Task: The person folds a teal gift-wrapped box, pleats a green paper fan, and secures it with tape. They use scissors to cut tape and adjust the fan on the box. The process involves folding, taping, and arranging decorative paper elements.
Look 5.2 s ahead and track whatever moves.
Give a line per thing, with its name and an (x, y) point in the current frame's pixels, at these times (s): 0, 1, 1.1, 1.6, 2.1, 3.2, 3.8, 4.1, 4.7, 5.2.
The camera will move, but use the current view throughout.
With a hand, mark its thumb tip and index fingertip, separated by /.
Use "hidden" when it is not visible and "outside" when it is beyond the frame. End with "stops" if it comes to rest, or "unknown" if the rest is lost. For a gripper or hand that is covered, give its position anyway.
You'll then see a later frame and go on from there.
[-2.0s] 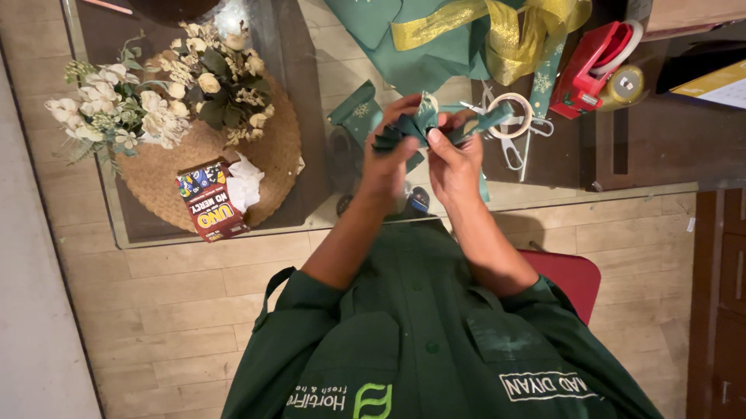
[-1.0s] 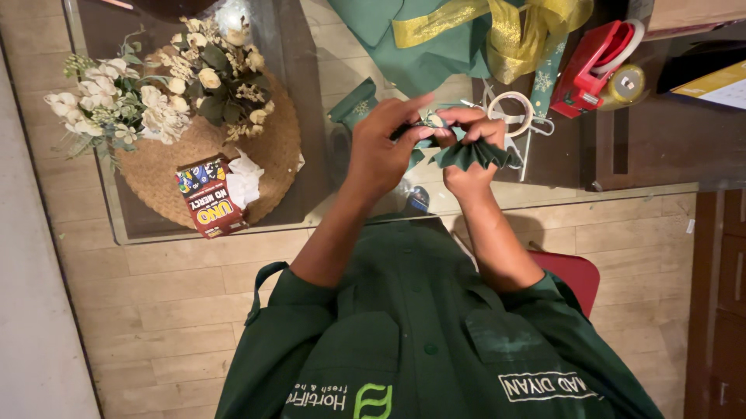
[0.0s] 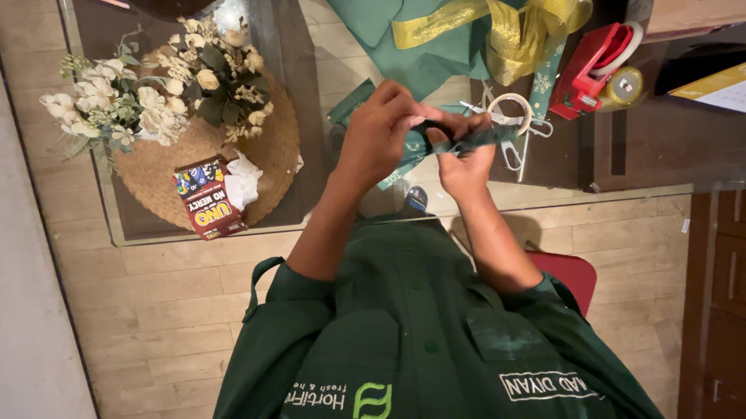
green pleated paper fan: (443, 140) (440, 120) (440, 120) (440, 121) (439, 120) (437, 121) (438, 119) (435, 119) stops
left hand: (416, 118)/(417, 114) (415, 121)/(411, 105) (416, 121)/(411, 106) (416, 118)/(413, 100) (414, 117)/(409, 104) (415, 116)/(412, 100) (411, 111)/(407, 96) (408, 108)/(404, 96) (393, 187)/(402, 90) (423, 169)/(414, 89)
right hand: (433, 131)/(460, 131) (447, 127)/(448, 128) (447, 128)/(448, 128) (444, 130)/(443, 125) (448, 127)/(446, 128) (440, 134)/(439, 129) (450, 131)/(435, 127) (439, 137)/(428, 134) (447, 134)/(436, 130) (442, 137)/(430, 135)

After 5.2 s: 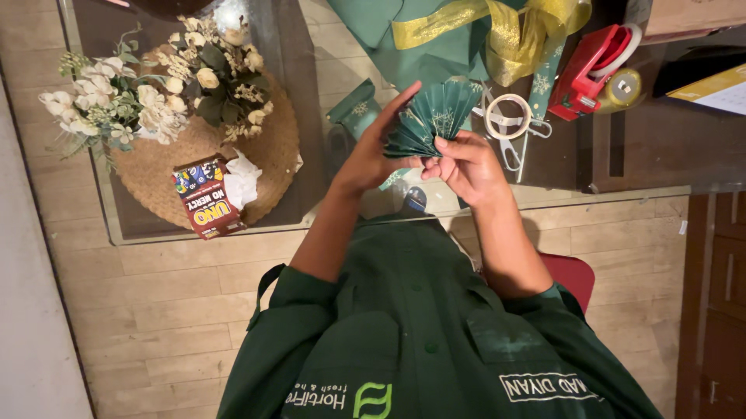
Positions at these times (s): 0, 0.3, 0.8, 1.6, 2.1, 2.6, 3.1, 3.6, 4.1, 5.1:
green pleated paper fan: (431, 120) (432, 121) (430, 125) (414, 115) (405, 117) (403, 126) (388, 128) (372, 143) (400, 142) (411, 127)
left hand: (423, 171)/(415, 90) (423, 157)/(411, 115) (423, 154)/(421, 133) (423, 133)/(403, 109) (416, 124)/(408, 110) (402, 116)/(401, 120) (393, 130)/(386, 117) (375, 146)/(368, 135) (399, 141)/(387, 128) (425, 135)/(417, 132)
right hand: (443, 139)/(430, 136) (440, 145)/(428, 145) (437, 154)/(424, 155) (422, 140)/(428, 123) (420, 132)/(424, 134) (415, 137)/(421, 140) (400, 148)/(405, 150) (381, 157)/(388, 163) (405, 160)/(412, 159) (432, 155)/(434, 136)

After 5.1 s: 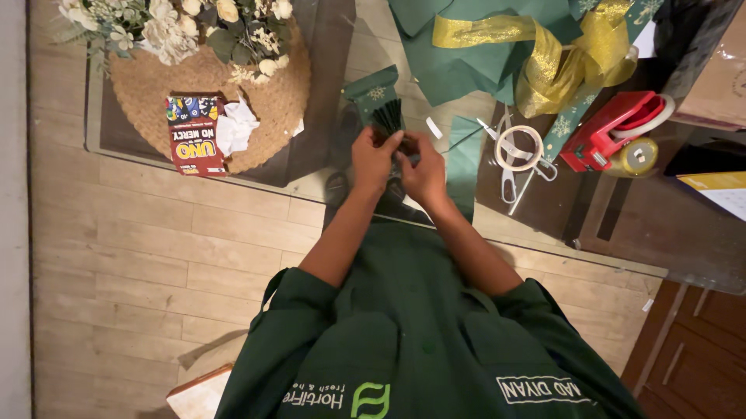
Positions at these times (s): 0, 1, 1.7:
green pleated paper fan: (388, 120) (404, 116) (396, 116)
left hand: (400, 133)/(394, 127) (393, 131)/(379, 122) (384, 130)/(365, 126)
right hand: (400, 154)/(407, 137) (415, 134)/(425, 130) (402, 130)/(408, 127)

